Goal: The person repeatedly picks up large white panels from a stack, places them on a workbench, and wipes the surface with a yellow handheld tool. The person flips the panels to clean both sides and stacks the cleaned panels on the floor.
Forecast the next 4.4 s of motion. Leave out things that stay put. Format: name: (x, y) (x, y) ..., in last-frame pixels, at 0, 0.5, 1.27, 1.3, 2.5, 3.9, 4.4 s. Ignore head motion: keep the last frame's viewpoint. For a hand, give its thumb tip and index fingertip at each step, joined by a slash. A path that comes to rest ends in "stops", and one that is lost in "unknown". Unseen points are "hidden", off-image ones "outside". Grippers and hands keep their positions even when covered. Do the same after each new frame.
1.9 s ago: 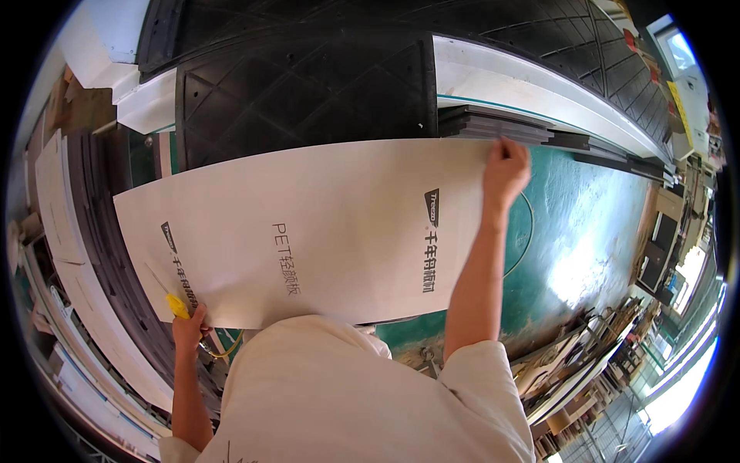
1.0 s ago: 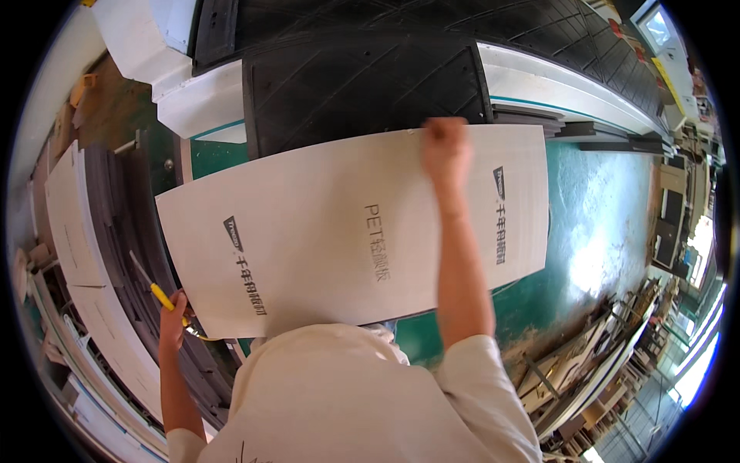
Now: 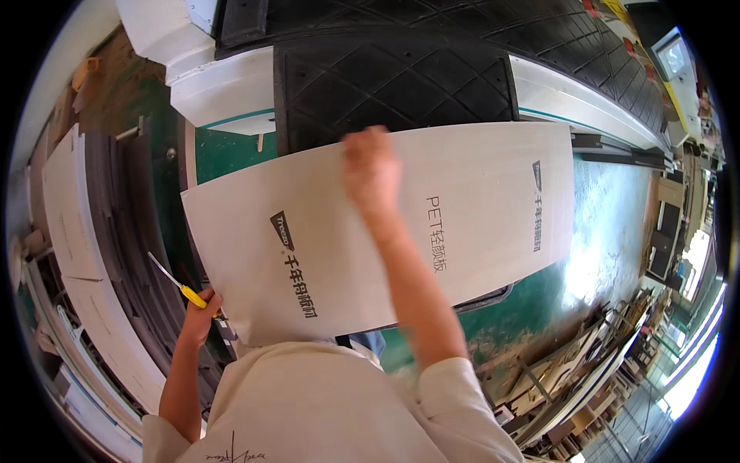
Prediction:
large white panel: (405, 231) (387, 239) (308, 261) (305, 259) (276, 254) (274, 274) (282, 295)
yellow air blow gun with hose: (193, 296) (203, 299) (211, 292) (212, 292) (225, 290) (236, 324) (258, 355)
small metal scraper blade: (513, 130) (507, 124) (447, 133) (429, 132) (286, 162) (188, 184) hidden
left hand: (220, 296)/(225, 296) (225, 296)/(227, 287) (235, 295)/(236, 276) (235, 295)/(236, 275) (242, 294)/(248, 275) (252, 319)/(252, 308) (268, 340)/(268, 330)
right hand: (355, 141)/(355, 140) (502, 125)/(507, 124) (428, 132)/(433, 130) (413, 131)/(417, 130) (273, 163)/(274, 162) (195, 192)/(194, 191) (241, 308)/(236, 310)

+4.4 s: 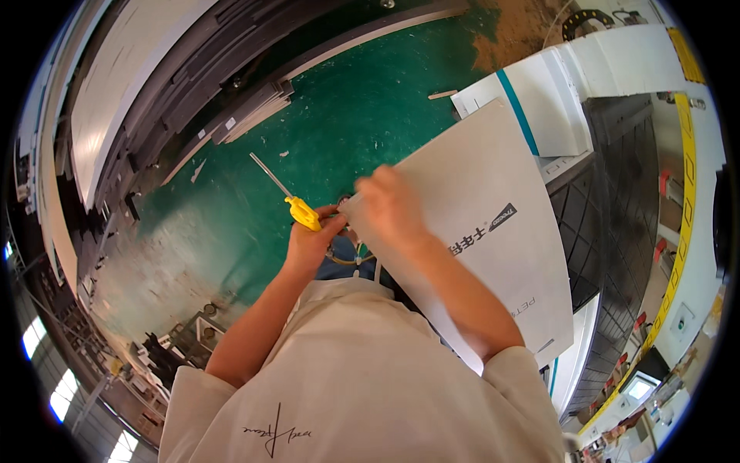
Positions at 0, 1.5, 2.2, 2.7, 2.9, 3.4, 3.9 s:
large white panel: (491, 255) (433, 312) (433, 291) (428, 301) (428, 298) (423, 336) (453, 343)
yellow air blow gun with hose: (303, 213) (331, 140) (383, 124) (376, 124) (379, 122) (364, 144) (378, 229)
small metal scraper blade: hidden (339, 205) (348, 227) (354, 241) (357, 247) (392, 287) (421, 319)
left hand: (344, 222)/(342, 211) (334, 176)/(322, 167) (390, 170)/(388, 157) (382, 171)/(369, 160) (382, 171)/(367, 157) (368, 185)/(342, 174) (396, 238)/(375, 240)
right hand: (381, 181)/(375, 175) (352, 209)/(345, 206) (359, 221)/(350, 222) (345, 213)/(332, 216) (377, 244)/(367, 244) (389, 260)/(377, 262) (441, 316)/(431, 319)

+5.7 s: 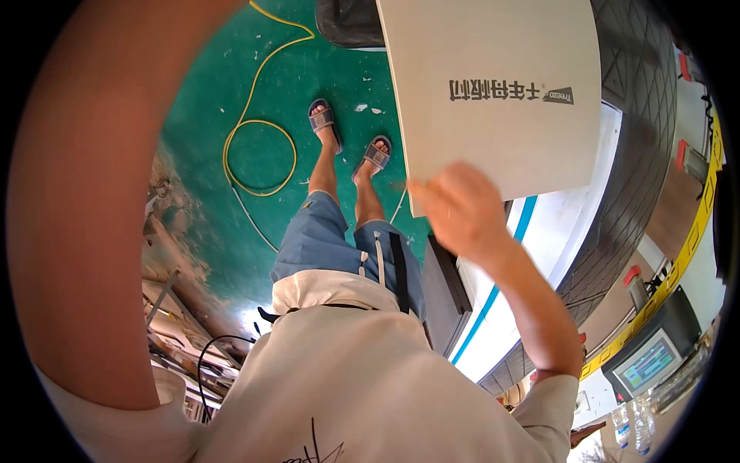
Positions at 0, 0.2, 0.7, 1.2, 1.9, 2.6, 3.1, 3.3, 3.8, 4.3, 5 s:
large white panel: hidden (493, 66) (480, 59) (457, 38) (461, 50) (481, 62) (480, 71) (477, 71) (486, 80) outside outside
small metal scraper blade: (400, 185) (383, 117) (453, 227) (597, 187) (545, 178) (565, 178) (564, 185) (403, 207) (440, 229) (470, 247) (504, 162)
right hand: (429, 200)/(417, 186) (414, 155)/(408, 143) (451, 240)/(455, 231) (592, 202)/(597, 194) (548, 201)/(552, 190) (552, 197)/(554, 192) (547, 202)/(546, 199) (420, 227)/(422, 221) (403, 228)/(400, 221) (460, 250)/(462, 248) (496, 157)/(491, 147)

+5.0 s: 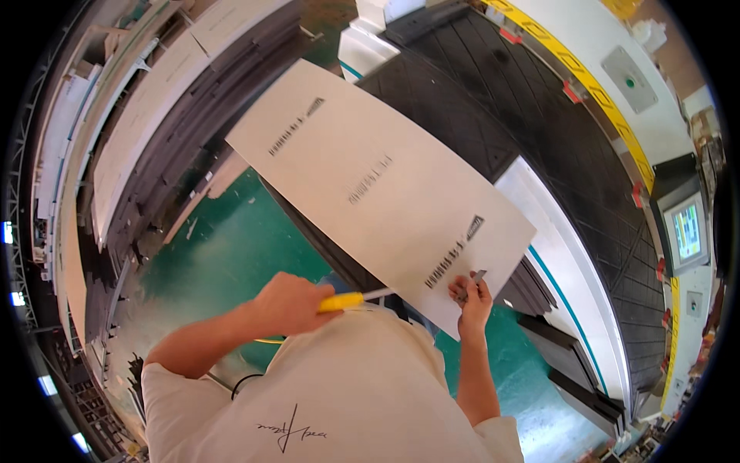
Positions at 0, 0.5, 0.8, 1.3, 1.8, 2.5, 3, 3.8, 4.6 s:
large white panel: (372, 183) (377, 182) (382, 185) (379, 185) (388, 144) (370, 204) (366, 190) stops
yellow air blow gun with hose: (340, 302) (204, 139) (206, 125) (237, 117) (224, 47) (277, 82) (279, 99) (232, 124) (218, 155)
small metal scraper blade: (479, 277) (490, 321) (485, 333) (481, 333) (491, 321) (503, 303) (508, 271) (535, 278) (420, 148)
left hand: (335, 311)/(315, 301) (208, 151)/(200, 159) (209, 136)/(197, 143) (243, 127)/(243, 133) (230, 30)/(234, 45) (283, 92)/(272, 100) (272, 111)/(274, 104) (240, 137)/(228, 138) (226, 162)/(230, 164)
right hand: (471, 281)/(469, 275) (484, 319)/(482, 317) (482, 331)/(478, 332) (477, 336)/(474, 334) (589, 342)/(587, 335) (518, 291)/(513, 290) (502, 270)/(500, 269) (534, 282)/(535, 284) (362, 103)/(363, 103)

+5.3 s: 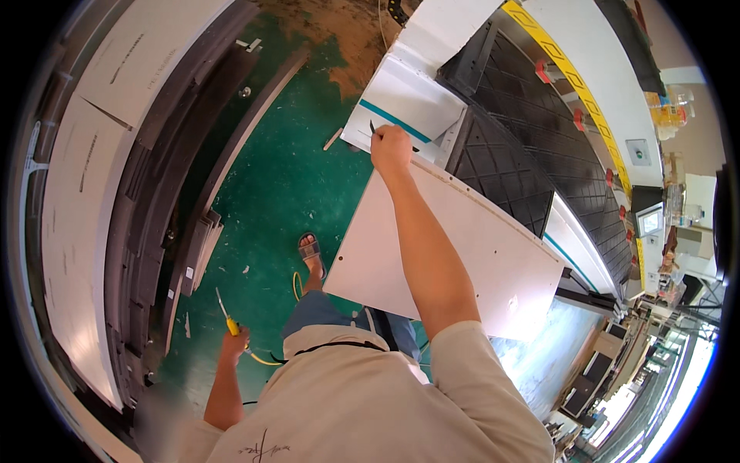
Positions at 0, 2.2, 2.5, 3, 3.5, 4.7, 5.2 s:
large white panel: (457, 249) (457, 249) (457, 249) (457, 249) (457, 249) (486, 265) (481, 270)
yellow air blow gun with hose: (232, 326) (406, 410) (405, 408) (412, 406) (440, 398) (501, 333) (492, 340)
small metal scraper blade: (372, 128) hidden (342, 285) (480, 335) (538, 334) (554, 269) (526, 328)
left hand: (246, 332)/(248, 331) (416, 400)/(412, 398) (416, 402)/(411, 399) (423, 398)/(417, 396) (450, 395)/(446, 393) (512, 329)/(506, 335) (503, 337)/(496, 340)
right hand: (385, 136)/(385, 136) (433, 307)/(427, 310) (350, 281)/(344, 281) (491, 323)/(486, 331) (544, 332)/(542, 333) (556, 272)/(555, 272) (530, 328)/(530, 328)

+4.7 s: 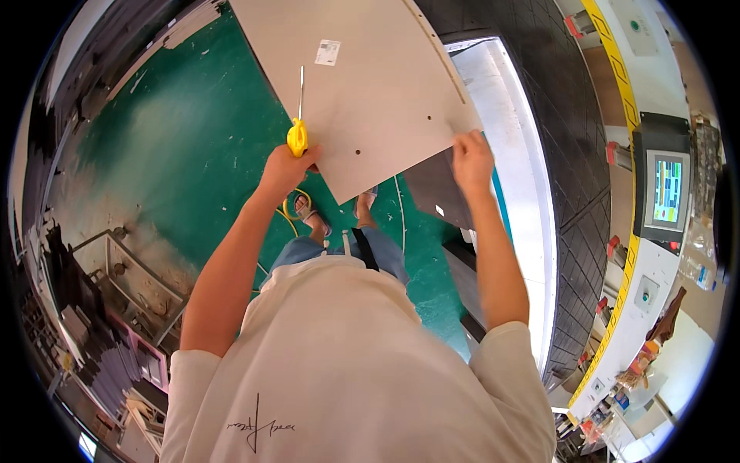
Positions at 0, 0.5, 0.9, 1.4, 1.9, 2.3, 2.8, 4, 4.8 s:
large white panel: (353, 58) (330, 30) (330, 30) (330, 30) (330, 30) (330, 30) (330, 30) (332, 22) (320, 9)
yellow air blow gun with hose: (297, 137) (283, 148) (213, 215) (289, 203) (191, 42) (333, 183) (260, 46) (391, 90) (203, 113)
small metal scraper blade: (456, 130) (344, 174) (504, 114) (441, 143) (540, 111) hidden hidden hidden hidden
left hand: (320, 149)/(310, 167) (302, 160)/(294, 169) (226, 212)/(215, 194) (300, 222)/(274, 226) (206, 49)/(195, 82) (344, 201)/(303, 206) (285, 44)/(272, 78) outside outside
right hand: (459, 142)/(458, 142) (352, 186)/(353, 185) (503, 127)/(504, 128) (442, 153)/(443, 152) (541, 124)/(543, 123) (691, 112)/(693, 110) (444, 9)/outside (384, 91)/(367, 90) (186, 127)/(190, 129)

